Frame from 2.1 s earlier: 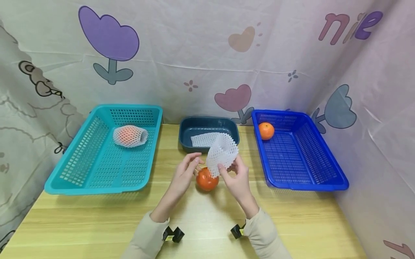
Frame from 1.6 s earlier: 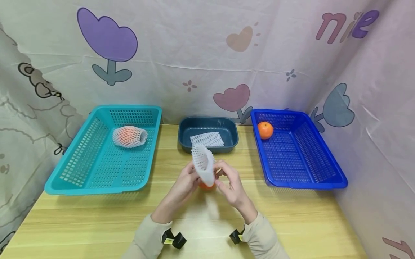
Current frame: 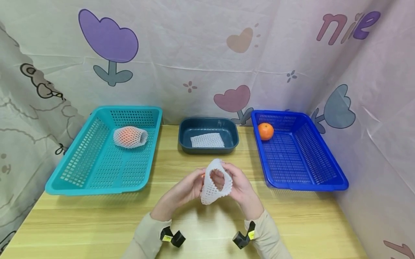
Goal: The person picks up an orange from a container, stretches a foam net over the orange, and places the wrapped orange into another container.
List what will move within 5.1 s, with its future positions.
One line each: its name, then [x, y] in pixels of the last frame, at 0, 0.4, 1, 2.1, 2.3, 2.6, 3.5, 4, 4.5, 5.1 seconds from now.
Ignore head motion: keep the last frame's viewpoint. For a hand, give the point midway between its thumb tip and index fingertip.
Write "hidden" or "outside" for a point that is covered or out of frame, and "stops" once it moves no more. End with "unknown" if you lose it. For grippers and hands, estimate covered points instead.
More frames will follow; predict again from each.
white foam net sleeve: [215, 182] [213, 176] [206, 175] [207, 177] [207, 177] [208, 178] [209, 178] [210, 178] [209, 175] [211, 172]
orange: [207, 180] [207, 180] [207, 180] [207, 178] [208, 178] [208, 178] [208, 177] [208, 177] [209, 176] [210, 172]
left hand: [208, 171] [200, 164] [193, 162] [190, 169] [190, 169] [190, 168] [204, 179] [207, 179] [205, 175] [201, 165]

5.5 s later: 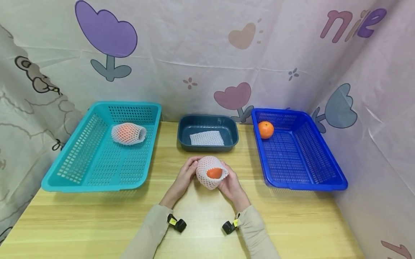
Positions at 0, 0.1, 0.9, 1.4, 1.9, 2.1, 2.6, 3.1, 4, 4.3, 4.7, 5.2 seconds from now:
white foam net sleeve: [211, 172] [211, 173] [208, 174] [209, 173] [208, 170] [209, 171] [207, 170] [206, 170] [206, 168] [204, 167] stops
orange: [210, 173] [209, 173] [209, 173] [210, 173] [209, 171] [209, 171] [208, 170] [206, 170] [206, 167] [204, 166] [202, 163] [203, 163]
left hand: [196, 161] [195, 162] [194, 165] [197, 167] [202, 170] [203, 171] [201, 171] [198, 169] [201, 167] [199, 166] stops
right hand: [214, 163] [213, 163] [211, 163] [214, 161] [215, 159] [215, 161] [215, 167] [212, 169] [210, 165] [209, 164] [207, 170] [205, 171]

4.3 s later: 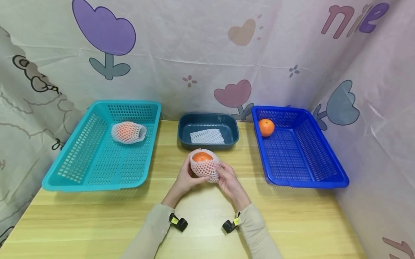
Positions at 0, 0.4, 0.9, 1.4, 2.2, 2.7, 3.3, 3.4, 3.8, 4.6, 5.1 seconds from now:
left hand: [200, 165] [198, 163] [198, 164] [199, 165] [200, 168] [192, 162] [197, 163] [196, 162] [192, 159] [193, 160] [200, 163]

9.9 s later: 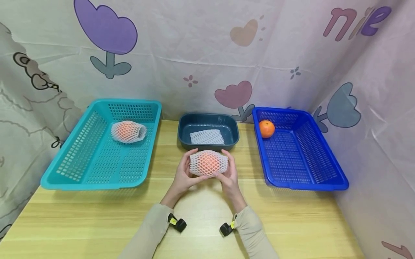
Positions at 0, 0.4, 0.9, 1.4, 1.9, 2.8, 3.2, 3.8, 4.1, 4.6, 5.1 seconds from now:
white foam net sleeve: [208, 163] [209, 164] [210, 154] stops
orange: [208, 163] [209, 164] [210, 154] stops
left hand: [197, 165] [199, 165] [200, 154] [201, 157] [201, 152] [201, 150] [201, 152] [201, 151] [201, 155] [200, 155] [194, 150]
right hand: [214, 162] [212, 163] [214, 153] [217, 149] [217, 154] [217, 152] [217, 149] [215, 154] [217, 151] [217, 153] [218, 155]

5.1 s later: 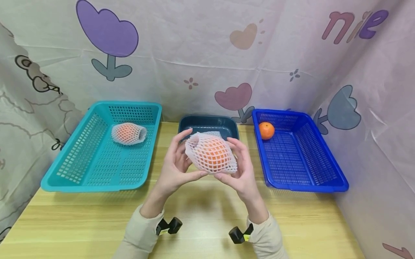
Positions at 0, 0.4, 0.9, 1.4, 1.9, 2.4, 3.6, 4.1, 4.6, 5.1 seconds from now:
left hand: [195, 152] [196, 154] [200, 157] [200, 159] [201, 165] [200, 156] [199, 146] [206, 159] stops
right hand: [218, 156] [219, 162] [221, 161] [221, 161] [220, 166] [225, 164] [221, 160] [221, 157] [220, 158] [224, 154]

